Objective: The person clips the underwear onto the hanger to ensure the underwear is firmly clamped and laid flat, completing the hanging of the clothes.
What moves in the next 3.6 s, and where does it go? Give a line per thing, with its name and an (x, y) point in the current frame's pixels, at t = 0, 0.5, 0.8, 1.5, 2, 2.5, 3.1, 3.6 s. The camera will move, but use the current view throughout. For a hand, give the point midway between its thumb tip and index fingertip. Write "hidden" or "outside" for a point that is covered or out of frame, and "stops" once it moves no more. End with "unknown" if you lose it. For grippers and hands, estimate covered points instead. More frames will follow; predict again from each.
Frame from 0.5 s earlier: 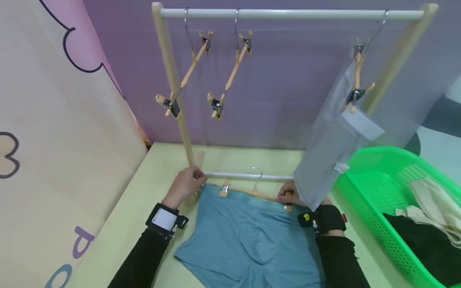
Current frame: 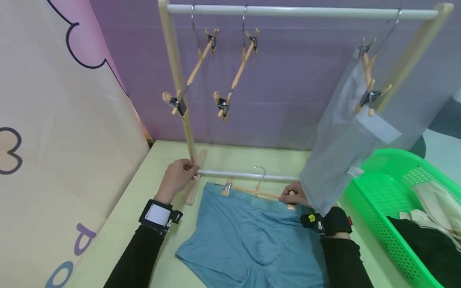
blue boxer briefs: (256, 240) (256, 240) (254, 238) (250, 240) (243, 242) (249, 235) (281, 190) (290, 154)
wooden clip hanger: (257, 193) (258, 194) (256, 192) (247, 191) (231, 196) (250, 184) (284, 142) (297, 94)
left hand: (200, 168) (199, 168) (195, 162) stops
right hand: (282, 200) (281, 203) (279, 198) (266, 198) (256, 206) (281, 205) (312, 171) (321, 123)

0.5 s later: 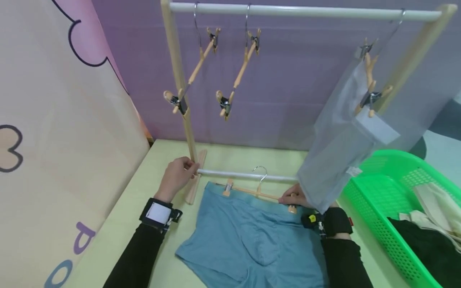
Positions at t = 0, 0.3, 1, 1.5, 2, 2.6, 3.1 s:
blue boxer briefs: (256, 240) (255, 238) (250, 240) (244, 242) (250, 235) (282, 190) (292, 154)
wooden clip hanger: (259, 194) (257, 192) (247, 191) (231, 196) (251, 184) (285, 142) (300, 93)
left hand: (199, 168) (195, 161) stops
right hand: (281, 203) (280, 198) (267, 198) (257, 206) (282, 205) (314, 171) (323, 123)

